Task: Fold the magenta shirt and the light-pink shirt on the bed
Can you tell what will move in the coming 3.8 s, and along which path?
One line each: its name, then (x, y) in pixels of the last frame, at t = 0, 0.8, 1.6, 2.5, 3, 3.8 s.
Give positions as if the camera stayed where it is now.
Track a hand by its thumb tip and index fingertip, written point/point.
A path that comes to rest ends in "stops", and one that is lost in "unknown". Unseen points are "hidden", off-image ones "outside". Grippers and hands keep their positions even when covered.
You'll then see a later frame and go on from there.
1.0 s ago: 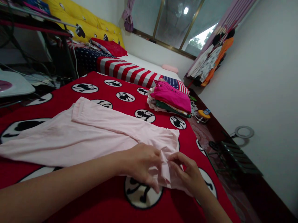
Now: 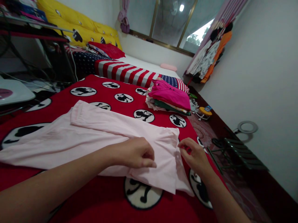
light-pink shirt: (106, 139) (123, 141) (123, 144) (133, 149) (156, 161) (155, 156)
left hand: (152, 165)/(152, 164) (160, 141)/(156, 127) (81, 125)/(80, 114) (111, 113)/(100, 115) (155, 137)/(154, 135) (140, 145)/(142, 134)
right hand: (181, 148)/(178, 148) (161, 141)/(166, 129) (153, 154)/(153, 141) (166, 148)/(164, 138) (179, 143)/(178, 136) (182, 133)/(186, 128)

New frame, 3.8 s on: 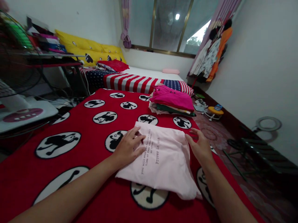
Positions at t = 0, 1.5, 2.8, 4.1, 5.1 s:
light-pink shirt: (159, 159) (151, 157) hidden (146, 149) (149, 149)
left hand: (144, 147)/(145, 137) (132, 132)/(133, 129) (93, 116)/(103, 119) (129, 119)/(131, 119) (150, 140)/(152, 130)
right hand: (185, 134)/(189, 129) (174, 168)/(168, 164) unknown

